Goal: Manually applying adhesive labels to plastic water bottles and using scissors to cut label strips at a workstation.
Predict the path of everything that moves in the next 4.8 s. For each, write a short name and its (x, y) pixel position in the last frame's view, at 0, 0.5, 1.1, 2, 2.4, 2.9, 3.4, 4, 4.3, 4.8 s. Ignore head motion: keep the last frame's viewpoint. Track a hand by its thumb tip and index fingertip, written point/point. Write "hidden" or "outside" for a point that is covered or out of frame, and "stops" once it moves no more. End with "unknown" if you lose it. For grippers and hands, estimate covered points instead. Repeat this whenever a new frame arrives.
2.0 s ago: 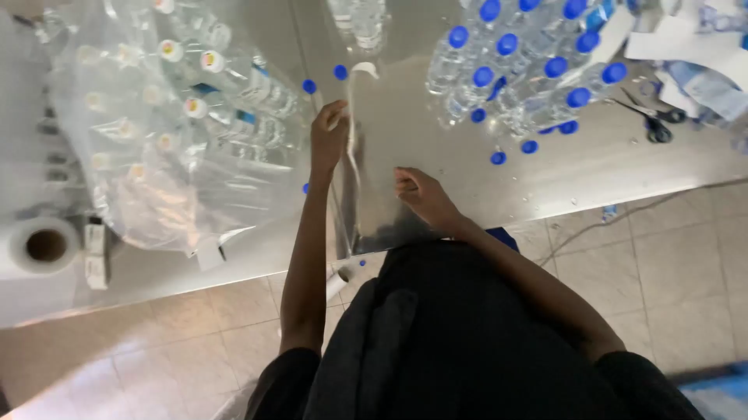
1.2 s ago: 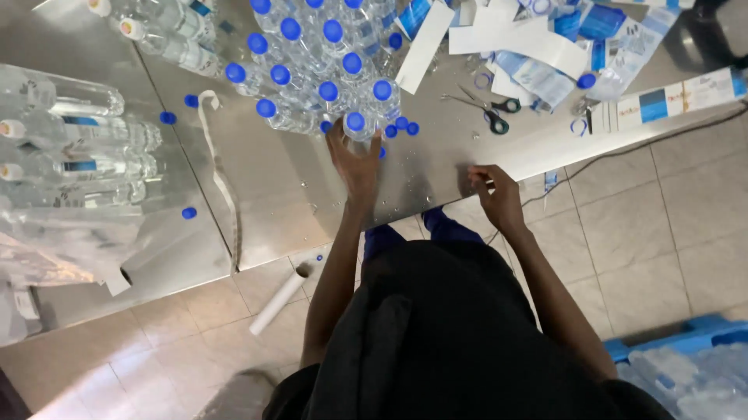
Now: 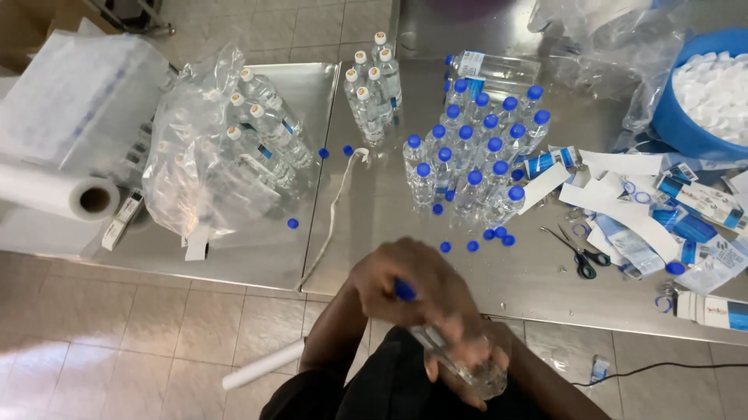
clear unlabeled water bottle: (456, 348) (456, 266) (558, 330) (578, 274) (587, 283) (514, 264) (527, 273) (518, 282) (513, 287) (515, 293)
blue bottle cap: (404, 288) hidden hidden (605, 243) (670, 257) (509, 219) (531, 210) (517, 200) (511, 202) (525, 211)
black-handled scissors: (579, 252) (579, 252) (579, 252) (579, 252) (579, 252) (579, 252) (566, 251) (565, 246) (615, 245) (580, 250)
left hand: (443, 324)/(447, 328) (423, 231)/(434, 258) (561, 292)/(554, 303) (574, 221)/(588, 215) (604, 206)/(646, 201) (525, 271)/(502, 243) (549, 281)/(525, 251) (509, 267)/(525, 239) (507, 275)/(528, 232) (492, 283)/(532, 239)
right hand: (481, 359)/(430, 328) (459, 280)/(475, 244) (534, 352)/(519, 333) (549, 313)/(533, 267) (542, 327)/(522, 285) (579, 262)/(574, 244) (581, 268)/(580, 255) (576, 263)/(580, 253) (600, 257)/(611, 249) (579, 286)/(574, 252)

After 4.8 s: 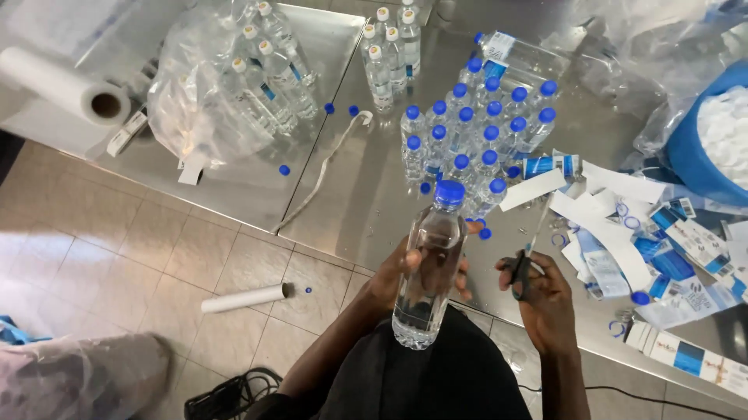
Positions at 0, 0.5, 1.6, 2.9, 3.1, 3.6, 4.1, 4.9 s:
clear unlabeled water bottle: (429, 270) (416, 277) (441, 261) (479, 261) (474, 263) (485, 272) (481, 262) (493, 253)
blue bottle cap: (450, 192) (450, 204) (488, 201) (526, 222) (520, 220) (533, 216) (528, 207) (539, 219)
black-handled scissors: (527, 253) (492, 298) (553, 267) (513, 286) (518, 283) (533, 274) (565, 279) (570, 300)
left hand: (415, 257)/(474, 228) (400, 245)/(468, 222) (456, 250)/(465, 206) (502, 284)/(494, 211) (494, 276)/(496, 211) (516, 223)/(524, 220) (516, 222)/(518, 215) (518, 283)/(520, 212)
right hand: (515, 286)/(522, 254) (501, 342)/(492, 267) (537, 297)/(556, 249) (524, 277)/(536, 256) (525, 282)/(536, 250) (529, 280)/(551, 247) (580, 324)/(578, 269) (599, 366)/(579, 281)

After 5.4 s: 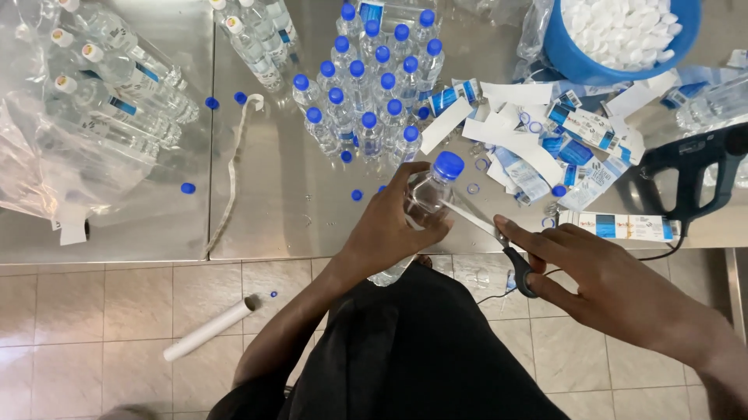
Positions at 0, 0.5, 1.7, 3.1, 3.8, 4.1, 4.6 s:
clear unlabeled water bottle: (421, 212) (416, 206) (417, 216) (413, 197) (413, 184) (412, 180) (404, 182)
blue bottle cap: (448, 166) (443, 154) (444, 188) (437, 159) (433, 151) (431, 151) (422, 151)
black-handled scissors: (499, 236) (494, 231) (513, 246) (480, 237) (459, 224) (449, 225) (441, 226)
left hand: (452, 225)/(432, 168) (449, 215)/(427, 161) (433, 238)/(425, 187) (438, 210)/(418, 164) (434, 197)/(404, 152) (435, 192)/(403, 151) (420, 198)/(396, 151)
right hand: (535, 287)/(502, 217) (520, 281)/(496, 212) (550, 296)/(510, 234) (504, 285)/(482, 225) (471, 281)/(467, 219) (456, 272)/(455, 224) (448, 276)/(449, 219)

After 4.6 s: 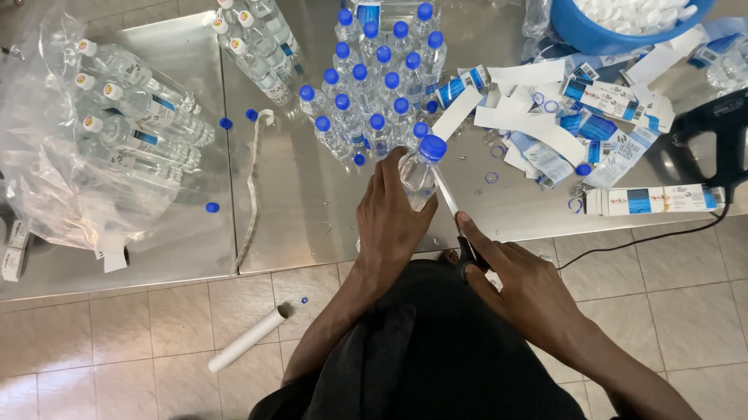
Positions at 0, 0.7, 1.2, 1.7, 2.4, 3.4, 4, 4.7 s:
black-handled scissors: (458, 222) (461, 215) (462, 212) (464, 209) (453, 213) (466, 203) (466, 212) (455, 212)
left hand: (434, 196)/(404, 152) (437, 197)/(406, 153) (438, 193)/(407, 150) (442, 190)/(408, 149) (443, 181)/(405, 150) (434, 192)/(403, 148) (431, 194)/(407, 147) (428, 187)/(399, 146)
right hand: (471, 272)/(466, 214) (467, 272)/(463, 213) (465, 270)/(461, 211) (458, 266)/(463, 212) (455, 262)/(451, 223) (464, 253)/(458, 212) (457, 266)/(453, 221) (448, 260)/(443, 219)

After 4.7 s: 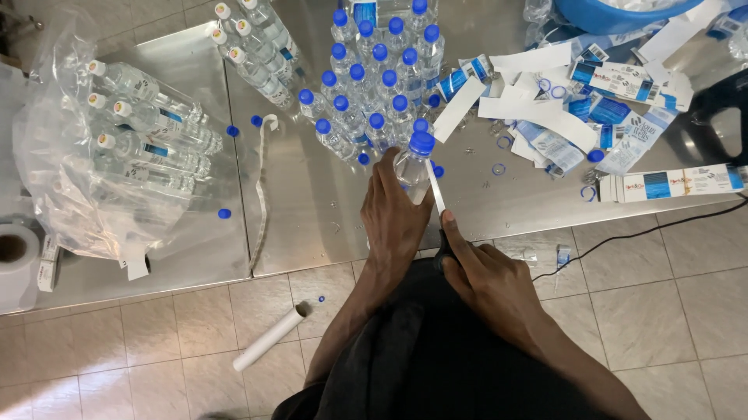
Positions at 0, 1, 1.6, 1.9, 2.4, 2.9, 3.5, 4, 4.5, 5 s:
clear unlabeled water bottle: (410, 175) (412, 196) (424, 207) (430, 197) (430, 195) (430, 202) (422, 210) (424, 217) (426, 214) (428, 208)
blue bottle cap: (421, 144) (421, 153) (432, 168) (437, 164) (440, 162) (440, 170) (428, 177) (435, 185) (436, 184) (437, 177)
black-handled scissors: (443, 215) (503, 182) (511, 179) (517, 200) stops
left hand: (429, 186)/(396, 146) (438, 200)/(404, 160) (452, 216)/(418, 175) (455, 203)/(418, 167) (449, 208)/(416, 165) (447, 213)/(416, 170) (456, 216)/(409, 176) (453, 221)/(414, 179) stops
right hand: (451, 258)/(444, 217) (505, 198)/(503, 173) (512, 188)/(513, 188) (468, 199)/(478, 183) (444, 205)/(441, 190) (451, 210)/(444, 191) (445, 219)/(438, 206) (443, 225)/(438, 208) (449, 219)/(440, 211) (447, 219)/(440, 204)

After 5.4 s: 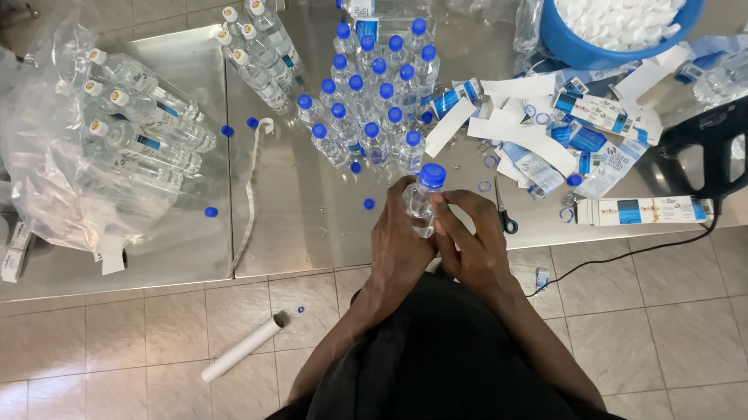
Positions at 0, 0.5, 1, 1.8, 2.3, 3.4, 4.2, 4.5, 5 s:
clear unlabeled water bottle: (422, 207) (417, 198) (416, 203) (423, 195) (408, 204) (422, 206) (478, 212) (484, 228) (496, 217)
blue bottle cap: (431, 176) (422, 166) (421, 170) (428, 152) (408, 164) (388, 175) (479, 160) (487, 177) (485, 135)
left hand: (443, 224)/(414, 177) (438, 216)/(404, 173) (440, 213)/(404, 176) (447, 200)/(411, 159) (437, 205)/(401, 167) (392, 136)/(396, 129) (492, 164)/(484, 162) (503, 161)/(499, 177) (472, 141)/(468, 137)
right hand: (437, 217)/(433, 199) (435, 200)/(427, 182) (431, 191)/(424, 184) (431, 212)/(447, 182) (479, 173)/(494, 137) (416, 235)/(437, 189) (455, 243)/(476, 208) (471, 248)/(495, 215) (480, 232)/(502, 208)

